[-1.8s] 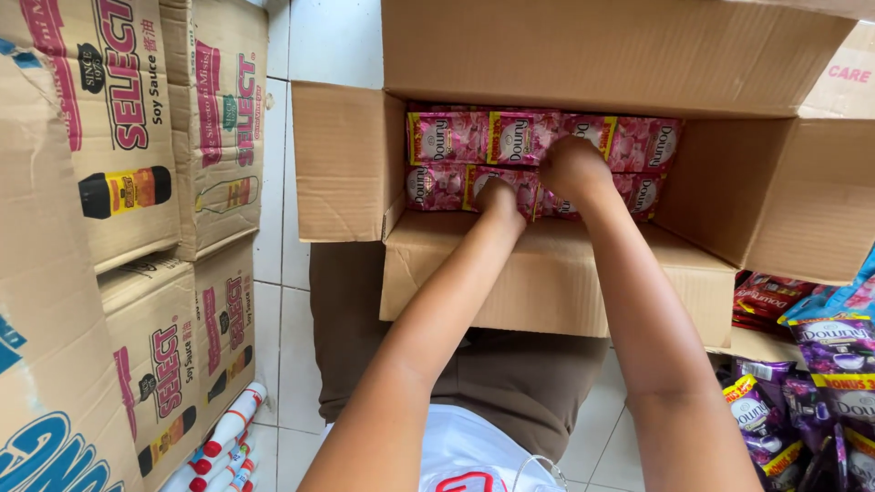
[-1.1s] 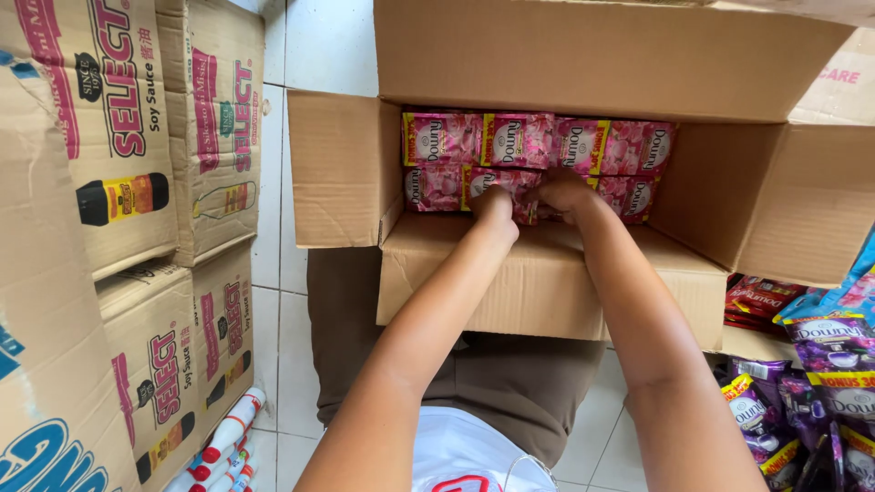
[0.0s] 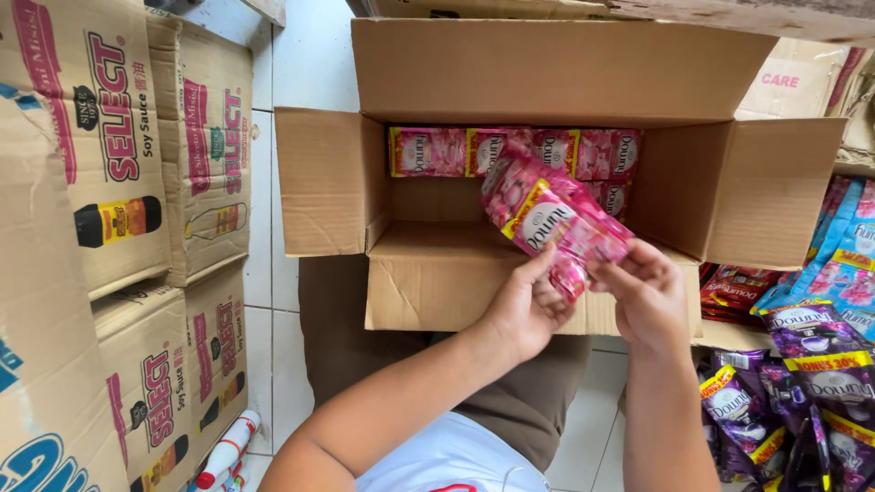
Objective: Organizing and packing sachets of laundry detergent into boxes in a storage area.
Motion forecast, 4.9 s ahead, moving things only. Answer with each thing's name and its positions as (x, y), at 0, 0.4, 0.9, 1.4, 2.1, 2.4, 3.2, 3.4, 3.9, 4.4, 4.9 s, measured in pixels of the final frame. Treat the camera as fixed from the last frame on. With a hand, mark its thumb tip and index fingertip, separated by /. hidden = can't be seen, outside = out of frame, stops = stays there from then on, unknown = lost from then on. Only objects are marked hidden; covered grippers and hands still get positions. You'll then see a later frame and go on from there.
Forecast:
bundle of pink Downy sachets: (551, 219) (561, 237) (636, 228) (828, 187) outside outside outside outside outside hidden hidden
left hand: (547, 244)/(560, 252) (569, 282)/(565, 268) (631, 289)/(627, 268) (781, 287)/(790, 244) outside outside outside outside outside (577, 156)/(575, 148) (480, 168)/(484, 170)
right hand: (599, 265)/(604, 245) (599, 324)/(609, 299) (628, 330)/(645, 307) (727, 314)/(758, 292) outside outside outside outside outside (660, 171)/(676, 137) (529, 171)/(533, 141)

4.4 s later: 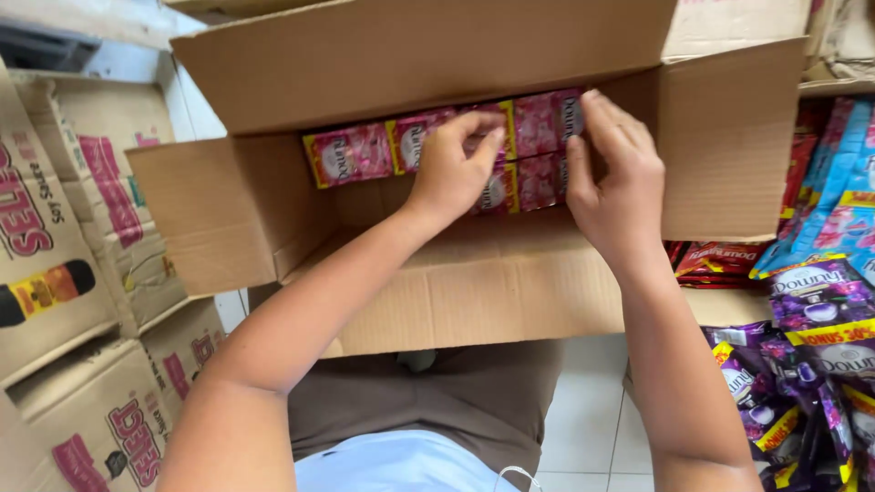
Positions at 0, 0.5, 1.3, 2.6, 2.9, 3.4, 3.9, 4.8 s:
bundle of pink Downy sachets: (383, 149) (404, 143) (414, 148) (511, 224) outside hidden outside outside
left hand: (499, 132)/(500, 121) (439, 149)/(446, 150) (442, 153)/(447, 150) (514, 262)/(518, 239) (804, 352)/(815, 229) unknown
right hand: (578, 140)/(586, 97) (474, 149)/(475, 115) (457, 137)/(461, 102) (580, 273)/(572, 240) (841, 353)/outside unknown

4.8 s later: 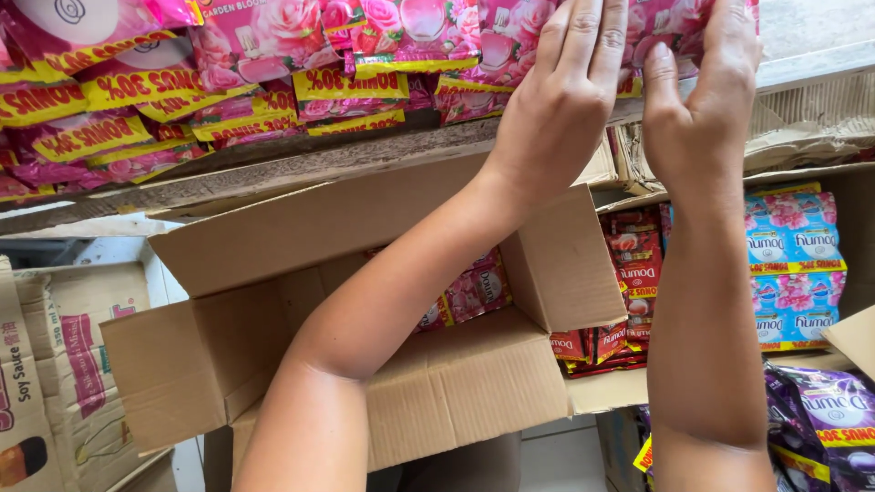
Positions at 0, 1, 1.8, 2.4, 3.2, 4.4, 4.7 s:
bundle of pink Downy sachets: (462, 298) (464, 301) (483, 319) (479, 321) (482, 344) (715, 72) outside
left hand: (602, 73)/outside (417, 297)/(413, 295) (445, 325)/(444, 314) (457, 324)/(457, 314) (465, 352)/(462, 344) (640, 157)/(593, 62) (616, 2)/outside
right hand: (662, 57)/outside (459, 315)/(465, 305) (462, 345)/(469, 342) (480, 338)/(488, 328) (494, 385)/(496, 353) (777, 189)/(785, 102) (688, 39)/outside

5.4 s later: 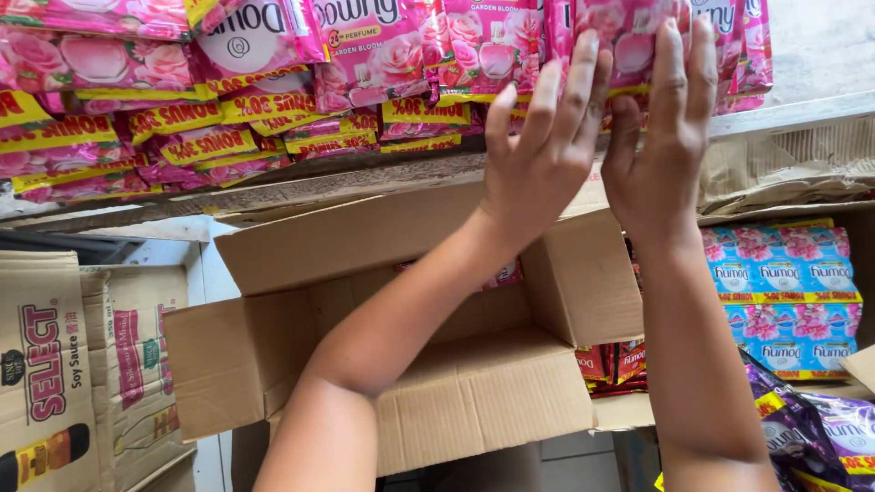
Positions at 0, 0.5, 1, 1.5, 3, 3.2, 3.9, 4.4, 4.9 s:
bundle of pink Downy sachets: (495, 276) (495, 276) (495, 276) (475, 279) (486, 297) (516, 295) (547, 19) outside outside
left hand: (574, 108)/(589, 52) (589, 70)/outside (545, 202)/(564, 150) (434, 285)/(427, 273) (476, 326)/(479, 309) (499, 364)/(510, 311) (529, 69)/outside (489, 52)/outside (460, 153)/(467, 104)
right hand: (630, 100)/(671, 38) (615, 57)/outside (583, 190)/(646, 149) (474, 312)/(479, 298) (506, 330)/(505, 307) (541, 364)/(550, 317) (568, 35)/outside (547, 65)/outside (553, 180)/(597, 138)

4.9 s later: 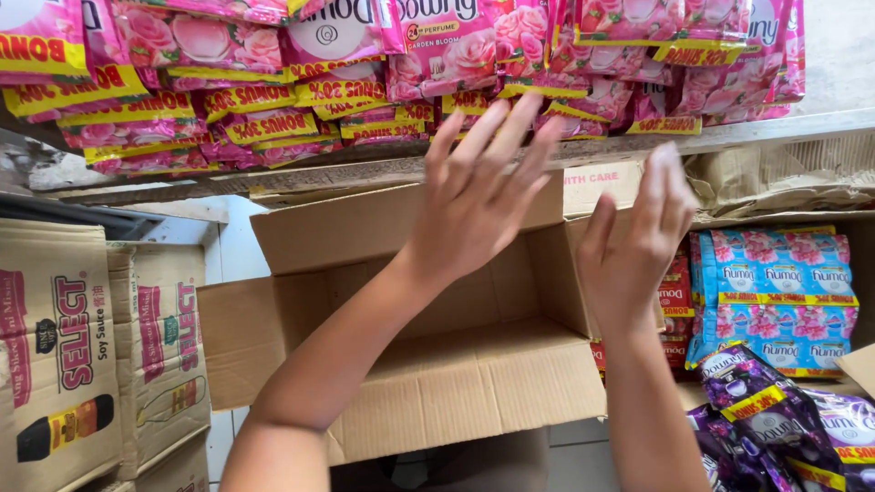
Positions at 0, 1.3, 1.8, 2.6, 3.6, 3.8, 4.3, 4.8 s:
open plain brown cardboard box: (427, 307) (415, 327) (418, 373) outside outside outside outside hidden
left hand: (520, 167)/(541, 121) (290, 307)/(255, 288) (381, 264)/(384, 238) (512, 484)/(525, 472) outside outside (657, 362)/(662, 335) (655, 325)/(653, 321)
right hand: (605, 196)/(656, 157) (561, 290)/(590, 265) (456, 418)/(470, 363) outside outside outside outside (664, 453)/(674, 430)

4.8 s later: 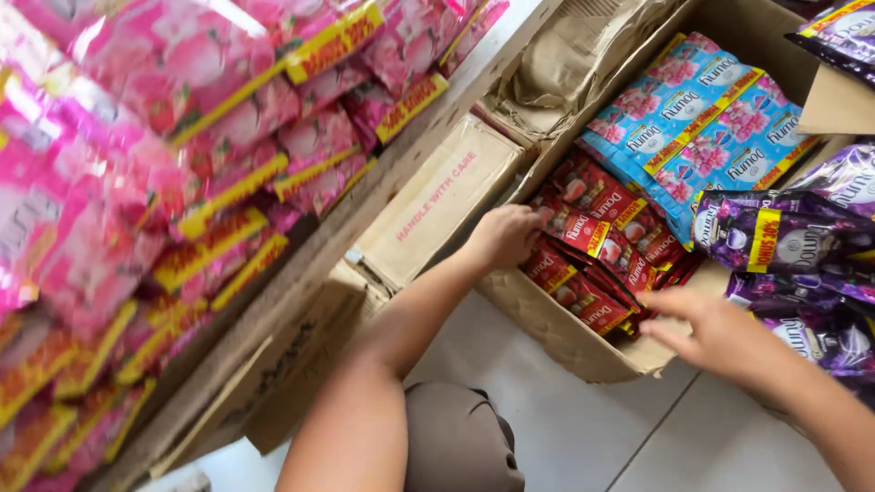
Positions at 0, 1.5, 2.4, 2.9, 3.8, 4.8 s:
bundle of blue Downy sachets: (700, 130) (657, 128) (667, 130) (661, 141) (651, 152) (653, 180)
left hand: (541, 234)/(539, 232) (652, 187)/(603, 205) (665, 174)/(649, 186) (649, 167)/(630, 170) (649, 124)/(650, 133) (639, 209)/(636, 232)
right hand: (644, 334)/(638, 304) (677, 184)/(673, 121) (686, 177)/(683, 136) (700, 230)/(687, 225) (762, 102)/(778, 133) (714, 147)/(694, 157)

